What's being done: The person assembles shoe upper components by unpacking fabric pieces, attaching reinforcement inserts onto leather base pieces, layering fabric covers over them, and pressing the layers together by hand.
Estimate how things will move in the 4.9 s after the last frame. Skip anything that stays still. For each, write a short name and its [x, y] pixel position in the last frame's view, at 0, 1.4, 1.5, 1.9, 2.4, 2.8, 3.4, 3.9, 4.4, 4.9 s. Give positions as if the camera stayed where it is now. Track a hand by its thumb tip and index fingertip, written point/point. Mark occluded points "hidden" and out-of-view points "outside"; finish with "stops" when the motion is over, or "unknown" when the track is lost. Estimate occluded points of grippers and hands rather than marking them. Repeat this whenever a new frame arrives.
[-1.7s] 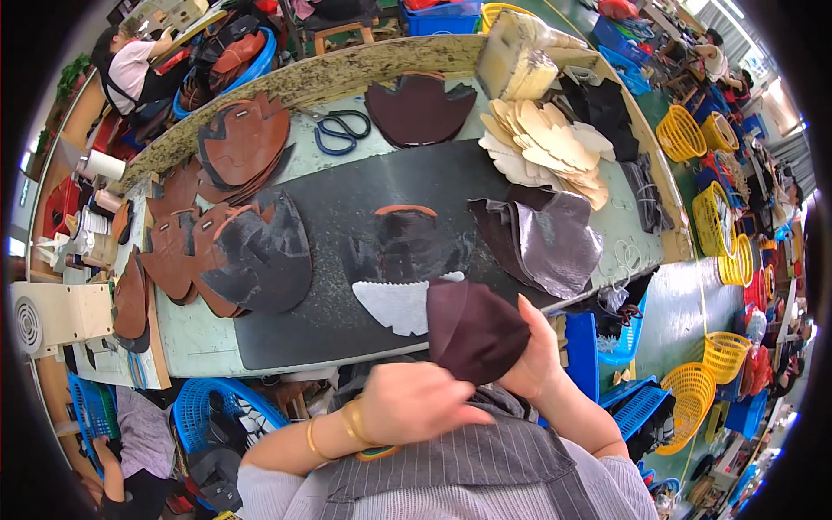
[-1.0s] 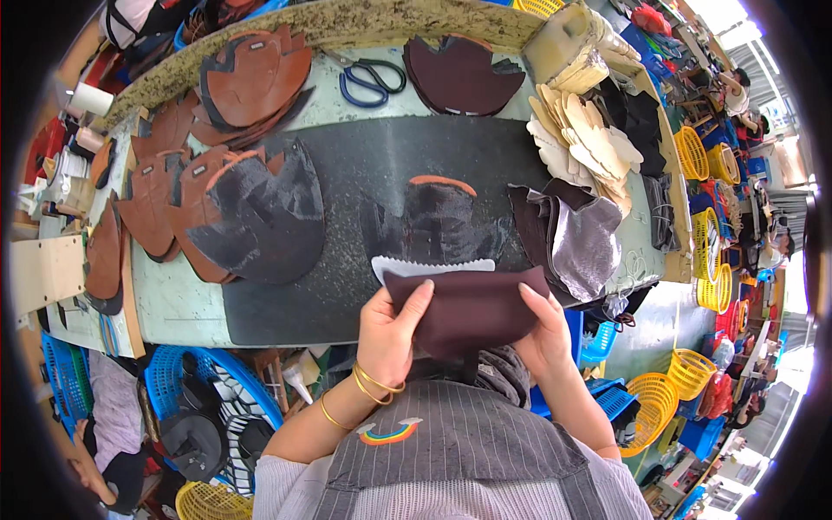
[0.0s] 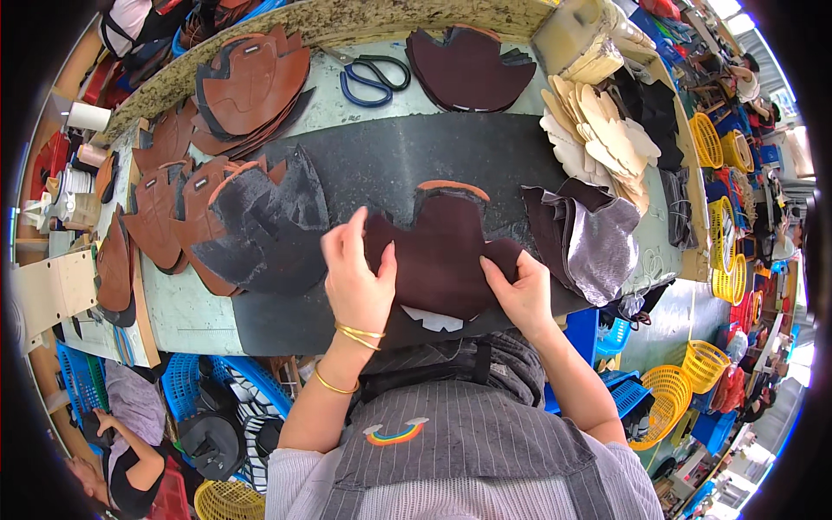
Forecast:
maroon fabric cover: [442, 260] [452, 240] [452, 240] hidden hidden hidden hidden hidden hidden hidden
brown leather upper with black backing: [266, 227] [262, 221] [268, 197] [439, 242] stops
white serrated reinforcement insert: hidden hidden hidden hidden [628, 145] [683, 214] [456, 315] [545, 365] [521, 343] [436, 299]
tan backing paper: hidden hidden hidden hidden hidden hidden hidden [560, 296] [521, 383] [521, 383]
left hand: [391, 249]/[375, 218] [305, 271]/[301, 244] [299, 262]/[296, 229] [458, 333]/[454, 308] [549, 241]/[550, 227] [534, 213]/[540, 201] [505, 303]/[516, 281] [472, 324]/[480, 333] [459, 297]/[449, 266] [406, 286]/[405, 256]
right hand: [484, 264]/[485, 254] [402, 324]/[387, 269] [401, 315]/[389, 263] [599, 141]/[605, 135] [616, 154]/[613, 153] [550, 248]/[561, 218] [526, 294]/[530, 292] [558, 271]/[533, 268] [521, 314]/[530, 284] [457, 294]/[472, 272]

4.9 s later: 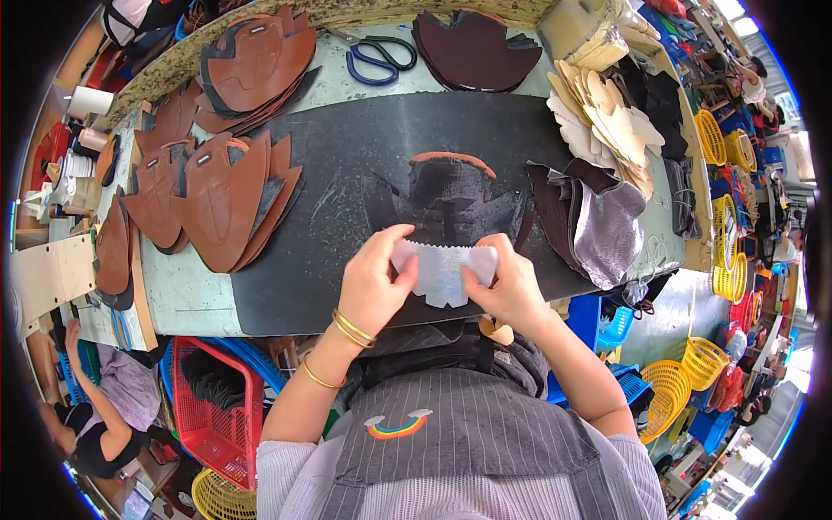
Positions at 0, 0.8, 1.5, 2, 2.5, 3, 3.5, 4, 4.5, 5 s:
maroon fabric cover: [603, 229] [551, 235] [503, 228] [518, 244] [507, 241] [527, 309] [528, 319] [460, 274] [446, 227] [447, 229]
clear plastic film: hidden hidden [508, 232] [547, 261] [533, 249] [560, 336] hidden hidden hidden hidden
left hand: [413, 263]/[412, 231] [556, 291]/[550, 262] [497, 269]/[504, 259] [531, 276]/[511, 287] [515, 254]/[518, 260] [516, 262]/[513, 268] [514, 390]/[516, 377] [422, 246]/[423, 244] [386, 227]/[381, 220] [385, 228]/[367, 197]
right hand: [464, 272]/[479, 250] [557, 256]/[565, 250] [521, 280]/[521, 257] [556, 263]/[553, 253] [545, 262]/[546, 258] [591, 351]/[589, 353] [577, 289]/[527, 276] [523, 252]/[499, 243] [488, 227]/[483, 217] [486, 233]/[483, 217]

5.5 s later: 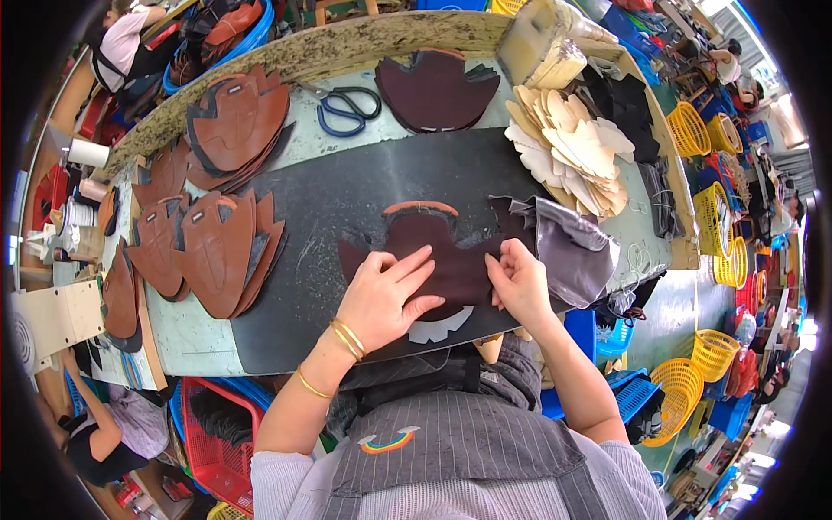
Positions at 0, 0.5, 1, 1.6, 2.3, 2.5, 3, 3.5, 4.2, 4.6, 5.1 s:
brown leather upper with black backing: [217, 252] [217, 252] [217, 252] [217, 252] [230, 252] [323, 256] [254, 230] [247, 250] stops
white serrated reinforcement insert: hidden hidden hidden hidden hidden hidden hidden [582, 151] [431, 245] [400, 288] [474, 344]
left hand: [436, 304]/[429, 268] [363, 319]/[384, 292] [381, 312]/[393, 296] [385, 278]/[389, 245] [254, 313]/[244, 297] [333, 311]/[317, 283] [184, 268]/[197, 263] [476, 314]/[474, 281] [496, 259]/[508, 241] [486, 315]/[490, 291] [405, 313]/[421, 324]
right hand: [486, 260]/[495, 260] [512, 277]/[509, 254] [488, 289]/[468, 273] [426, 347]/[406, 331] [409, 312]/[395, 281] [356, 266]/[338, 277] [487, 242]/[461, 275] [575, 162]/[581, 158] [518, 251]/[512, 234] [506, 285]/[498, 279] [539, 296]/[519, 295]

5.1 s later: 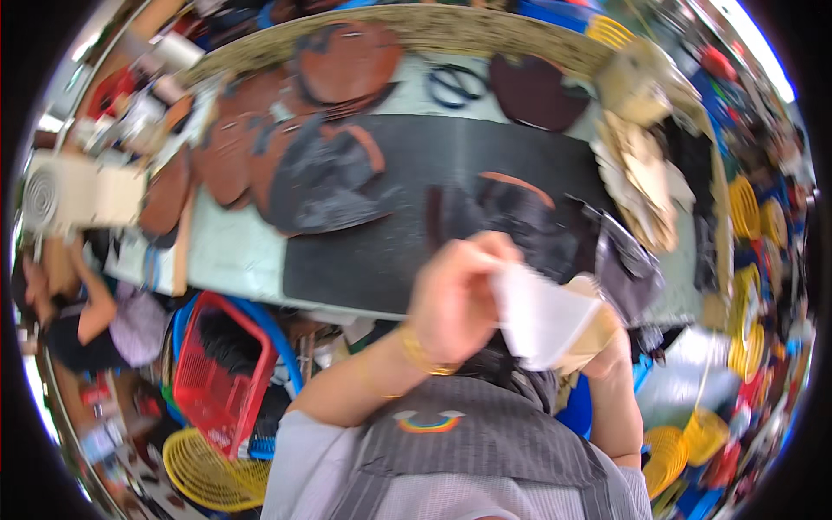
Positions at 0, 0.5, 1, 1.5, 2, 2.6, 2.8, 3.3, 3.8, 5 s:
maroon fabric cover: hidden [632, 275] [632, 275] [632, 275] [634, 265] [564, 230] [547, 223] [537, 253] [526, 250] [551, 329]
white serrated reinforcement insert: [539, 316] [558, 335] [532, 273] [496, 282] [483, 304] stops
tan backing paper: [591, 331] [547, 344] [493, 357] [493, 357] [493, 357] [493, 357] [493, 357] [493, 357] [493, 357] hidden
clear plastic film: hidden hidden hidden hidden hidden [549, 229] [534, 223] [566, 272] [544, 248] hidden
left hand: [494, 262]/[506, 276] [547, 329]/[555, 304] [507, 300]/[508, 280] [475, 273]/[473, 253] [523, 343]/[526, 289] [536, 263]/[548, 254] [535, 269]/[546, 259] [546, 278]/[543, 279] [528, 267]/[532, 273] [472, 304]/[510, 312]
right hand: [594, 298]/[576, 293] [530, 365]/[551, 321] [561, 277]/[574, 253] [506, 291]/[524, 278] [616, 289]/[619, 288] [557, 278]/[563, 252] [557, 289]/[559, 256] [573, 274]/[572, 263] [544, 269]/[551, 274] [610, 293]/[548, 277]

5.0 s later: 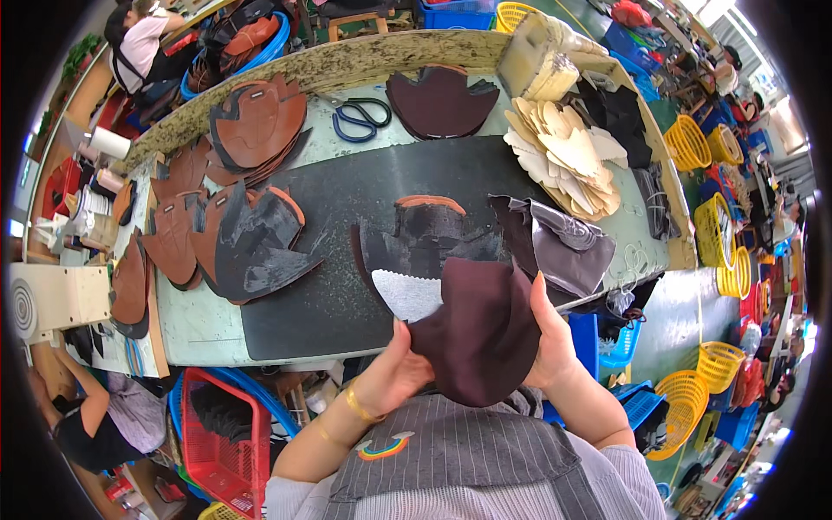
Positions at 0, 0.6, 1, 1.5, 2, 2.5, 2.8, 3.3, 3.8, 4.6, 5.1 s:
maroon fabric cover: [478, 331] [430, 254] [431, 252] [427, 258] [426, 261] [430, 259] [425, 259] [425, 259] [425, 259] hidden hidden
left hand: [408, 325]/[450, 322] [370, 243]/[373, 236] [374, 245]/[375, 233] [380, 263]/[364, 235] [380, 262]/[364, 232] [421, 327]/[428, 282] [375, 312]/[400, 289] [409, 326]/[421, 307] [300, 300]/[295, 265] [479, 275]/[473, 250] [490, 205]/[496, 196]
right hand: [541, 277]/[476, 280] [504, 239]/[486, 240] [485, 241]/[479, 237] [476, 267]/[472, 264] [474, 270]/[469, 255] [490, 263]/[494, 264] [500, 268]/[508, 252] [474, 329]/[458, 288] [406, 346]/[385, 296] [559, 159]/[565, 152] [513, 227]/[517, 198]

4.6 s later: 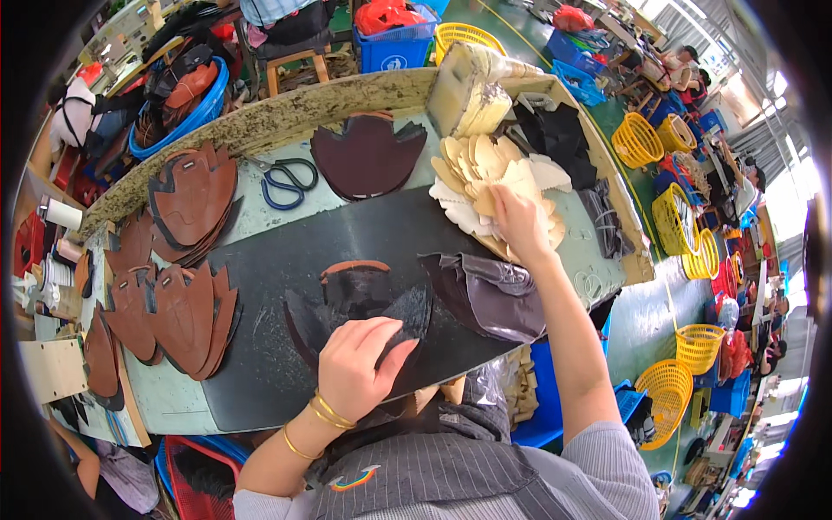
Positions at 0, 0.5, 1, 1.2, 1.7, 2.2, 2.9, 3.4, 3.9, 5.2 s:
maroon fabric cover: hidden hidden hidden hidden hidden [500, 299] [500, 299] [498, 296] [509, 317] [343, 320]
white serrated reinforcement insert: [507, 192] [467, 256] [318, 369] [340, 387] [363, 428] [352, 373] [364, 379] stops
left hand: [410, 347]/[399, 325] [405, 287]/[412, 274] [383, 367]/[387, 347] [403, 377]/[404, 359] [332, 379]/[339, 389] [340, 358]/[329, 335] [410, 399]/[400, 361] [473, 352]/[458, 306] [498, 307]/[495, 306] [354, 335]/[362, 323]
right hand: [492, 201]/[497, 191] [432, 304]/[429, 280] [400, 361]/[393, 350] [418, 358]/[418, 352] [492, 388]/[496, 383] [389, 353]/[399, 331] [496, 310]/[502, 283] [485, 313]/[487, 304] [528, 291]/[525, 292] [381, 334]/[377, 321]

